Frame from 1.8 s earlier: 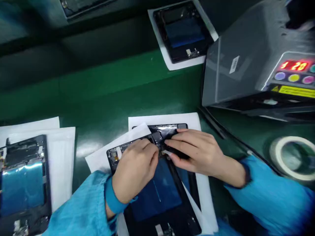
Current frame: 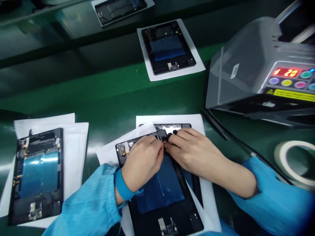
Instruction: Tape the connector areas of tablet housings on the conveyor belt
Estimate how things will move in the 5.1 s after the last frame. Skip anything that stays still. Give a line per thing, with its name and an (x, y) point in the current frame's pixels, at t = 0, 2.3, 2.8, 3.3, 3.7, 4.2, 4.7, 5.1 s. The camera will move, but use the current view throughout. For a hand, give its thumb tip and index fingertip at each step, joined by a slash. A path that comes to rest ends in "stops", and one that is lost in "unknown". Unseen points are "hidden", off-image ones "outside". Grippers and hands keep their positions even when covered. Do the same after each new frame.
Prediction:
black tablet housing on white foam sheet: (158, 187) (61, 152) stops
small white tape piece: (269, 104) (269, 104) (270, 98) (267, 99) (211, 132) (193, 146) (191, 148) (190, 147)
right hand: (171, 146)/(169, 148) (265, 112)/(274, 100) (262, 107)/(271, 100) (268, 104)/(271, 101) (220, 137)/(215, 134) (199, 145)/(189, 136) (197, 148)/(189, 139) (197, 147)/(189, 141)

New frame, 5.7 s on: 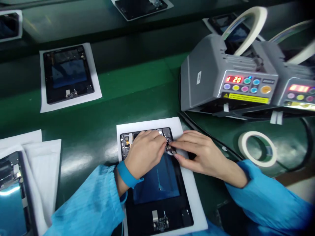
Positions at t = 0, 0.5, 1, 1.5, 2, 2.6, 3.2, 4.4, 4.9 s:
black tablet housing on white foam sheet: (68, 74) (68, 74) (68, 74) (68, 74) (68, 74) (68, 74) (68, 74) (162, 191) (161, 197)
small white tape piece: (170, 153) (169, 141) (169, 139) (167, 139) (168, 141) (167, 142) (167, 142) hidden hidden
left hand: (165, 143)/(164, 147) (164, 142)/(164, 145) (164, 141)/(163, 145) (164, 141)/(164, 145) (170, 150)/(168, 146) (165, 149)/(164, 151) (76, 140)/(74, 128) unknown
right hand: (176, 152)/(169, 145) (175, 141)/(172, 139) (175, 139)/(174, 141) (173, 139)/(171, 140) (178, 153)/(169, 143) (181, 158)/(169, 152) (178, 164)/(165, 159) (200, 158)/(191, 157) (232, 123)/(235, 114)

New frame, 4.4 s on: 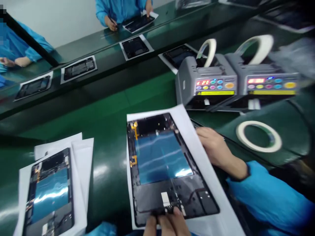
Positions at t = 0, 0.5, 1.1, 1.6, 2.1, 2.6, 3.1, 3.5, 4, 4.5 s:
black tablet housing on white foam sheet: (165, 165) (160, 161) (154, 156) (164, 158) (170, 150) (171, 151) (172, 149) (176, 144) (176, 146) (167, 148)
small white tape piece: (207, 102) (207, 102) (195, 114) (175, 133) (176, 140) (176, 140) (177, 139) (177, 138) (176, 140) (175, 142)
right hand: (193, 141)/(188, 143) (214, 113)/(213, 106) (200, 120)/(197, 120) (180, 134)/(173, 131) (180, 140)/(171, 134) (179, 139)/(171, 133) (179, 139)/(172, 132) (179, 137)/(172, 132) (179, 139)/(173, 136) (178, 141)/(172, 137)

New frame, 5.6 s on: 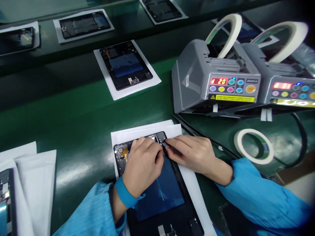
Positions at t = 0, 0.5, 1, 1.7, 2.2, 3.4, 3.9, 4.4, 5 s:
black tablet housing on white foam sheet: (157, 191) (158, 192) (157, 192) (158, 194) (159, 192) (157, 201) (145, 196) (142, 193) (146, 197)
small white tape piece: (165, 144) (164, 144) (164, 146) (166, 149) (166, 148) (164, 152) hidden hidden hidden
small white tape piece: hidden hidden hidden (283, 114) (283, 114) (238, 142) (125, 151) (124, 151) (121, 154)
left hand: (159, 150)/(160, 156) (159, 151)/(160, 156) (159, 150)/(161, 156) (164, 145)/(160, 152) (163, 145)/(161, 150) (118, 179)/(118, 168) (126, 173)/(126, 155) (125, 172)/(126, 156) (124, 175)/(124, 160)
right hand: (169, 145)/(167, 143) (167, 145)/(166, 144) (167, 148)/(165, 148) (202, 167)/(192, 158) (216, 169)/(210, 161) (249, 151)/(244, 145) (129, 150)/(125, 148) (126, 149)/(124, 148) (126, 156)/(123, 153)

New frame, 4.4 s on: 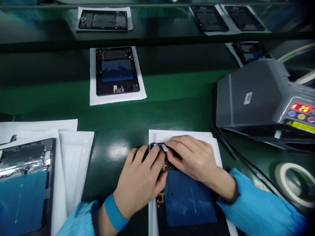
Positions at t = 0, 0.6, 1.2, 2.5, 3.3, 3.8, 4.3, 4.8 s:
black tablet housing on white foam sheet: (190, 197) (191, 202) (191, 210) hidden hidden hidden hidden hidden
black tablet housing on white foam sheet: (117, 70) (117, 70) (117, 70) (172, 174) (172, 179) (172, 188) (163, 192) (160, 192)
small white tape piece: (277, 134) (277, 134) (277, 134) (277, 134) (277, 147) (230, 167) stops
left hand: (164, 170)/(165, 154) (162, 172)/(163, 157) (160, 176)/(158, 162) (176, 190)/(166, 195) (180, 201)/(175, 180) (225, 178)/(218, 177) (229, 163)/(220, 163) (236, 165)/(224, 167)
right hand: (170, 147)/(166, 145) (167, 153)/(162, 150) (125, 130)/(127, 127) outside (285, 153)/(284, 154) (245, 170)/(235, 163) (245, 168)/(234, 159) (247, 169)/(232, 158)

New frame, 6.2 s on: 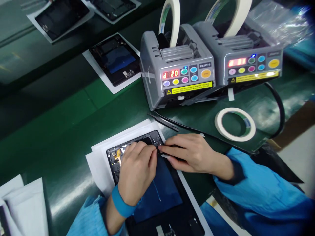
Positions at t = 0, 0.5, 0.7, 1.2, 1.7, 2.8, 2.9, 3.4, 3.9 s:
small white tape piece: (164, 155) (162, 154) (162, 155) (160, 155) (162, 152) (156, 146) (156, 146) (158, 146) (160, 146)
right hand: (168, 155)/(160, 150) (165, 154)/(158, 145) (165, 153)/(158, 148) (165, 155)/(159, 151) (167, 150)/(160, 146) (161, 144)/(158, 143) (161, 145)/(158, 144) (161, 147)/(162, 147) (170, 156)/(162, 151)

